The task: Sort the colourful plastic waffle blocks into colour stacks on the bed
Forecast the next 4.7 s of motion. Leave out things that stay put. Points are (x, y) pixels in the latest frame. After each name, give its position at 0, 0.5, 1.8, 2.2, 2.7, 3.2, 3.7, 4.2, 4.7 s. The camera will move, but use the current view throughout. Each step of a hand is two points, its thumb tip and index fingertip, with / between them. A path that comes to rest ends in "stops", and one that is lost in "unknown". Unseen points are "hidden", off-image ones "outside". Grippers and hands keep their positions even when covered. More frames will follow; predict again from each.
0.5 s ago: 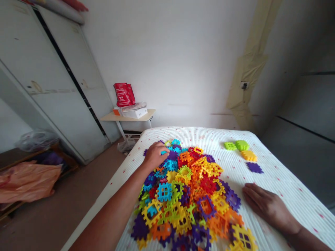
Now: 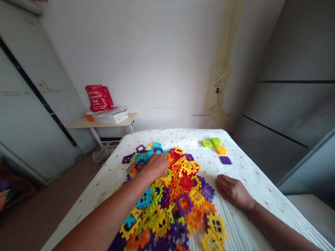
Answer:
lime green square frame waffle block: (167, 172) (168, 164) (193, 143) (197, 144) stops
left hand: (165, 171)/(166, 173) (165, 162)/(168, 164) (193, 141)/(190, 141) (195, 142)/(191, 140) (195, 143)/(192, 141) (200, 147)/(198, 144) (198, 146)/(196, 143) stops

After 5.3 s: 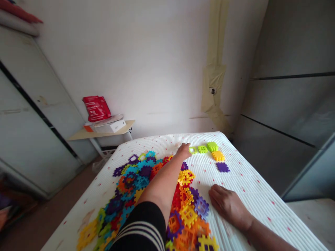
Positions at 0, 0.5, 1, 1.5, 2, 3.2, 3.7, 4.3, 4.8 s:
left hand: (192, 151)/(190, 147) (130, 156)/(133, 154) (119, 177)/(125, 169) (117, 176)/(124, 172) (117, 184)/(124, 181) (137, 193)/(153, 185) (124, 176)/(133, 174) (133, 181)/(136, 180) (137, 179)/(138, 175)
right hand: (212, 196)/(214, 203) (211, 198)/(210, 199) (211, 200)/(209, 197) (211, 198)/(209, 197) (211, 199)/(210, 197) (211, 199)/(210, 197) (210, 199)/(209, 197) (211, 198)/(210, 197) (211, 197)/(212, 199)

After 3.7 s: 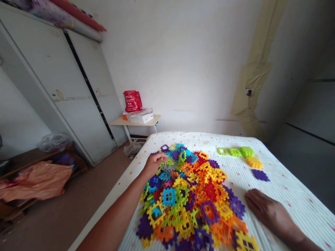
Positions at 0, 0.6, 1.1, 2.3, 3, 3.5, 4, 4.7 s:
lime green triangular waffle block: hidden hidden hidden (201, 141) (210, 149) stops
left hand: (164, 159)/(170, 159) (168, 165)/(170, 165) (171, 164)/(171, 162) (200, 139)/(198, 138) (209, 149)/(206, 146) (208, 150)/(205, 147) (207, 153)/(203, 150) (208, 169)/(207, 168)
right hand: (247, 200)/(244, 199) (247, 199)/(245, 199) (247, 198)/(247, 202) (248, 197)/(249, 204) (248, 197)/(250, 205) (248, 197)/(249, 205) (247, 198)/(246, 202) (247, 198)/(245, 201)

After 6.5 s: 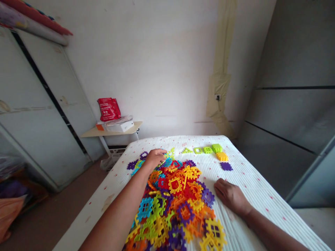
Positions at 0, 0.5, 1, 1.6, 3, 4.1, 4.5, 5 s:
lime green triangular waffle block: (171, 153) (178, 152) (183, 151) (185, 155) (182, 150) (187, 151) stops

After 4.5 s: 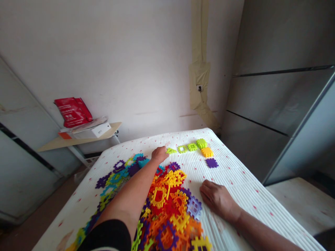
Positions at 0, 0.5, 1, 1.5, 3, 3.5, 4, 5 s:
lime green square frame waffle block: hidden hidden hidden hidden hidden hidden (104, 203) (137, 196)
left hand: (168, 154)/(165, 152) (167, 154)/(166, 152) (168, 153)/(166, 150) (123, 157)/(125, 157) (104, 189)/(110, 183) (101, 189)/(107, 192) (102, 203)/(99, 210) (136, 200)/(138, 199)
right hand: (203, 191)/(205, 199) (203, 191)/(205, 198) (202, 192)/(204, 198) (202, 194)/(202, 196) (201, 195)/(201, 195) (202, 195)/(201, 195) (202, 193)/(203, 196) (185, 185)/(185, 186)

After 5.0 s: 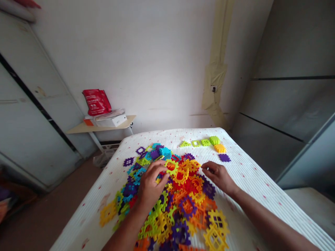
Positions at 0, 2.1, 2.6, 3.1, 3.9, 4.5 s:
lime green square frame waffle block: (171, 167) (195, 143) stops
right hand: (203, 169)/(202, 171) (197, 148)/(199, 145) (196, 147)/(198, 145) (195, 147)/(197, 145) (202, 163)/(199, 162) (202, 163)/(199, 162)

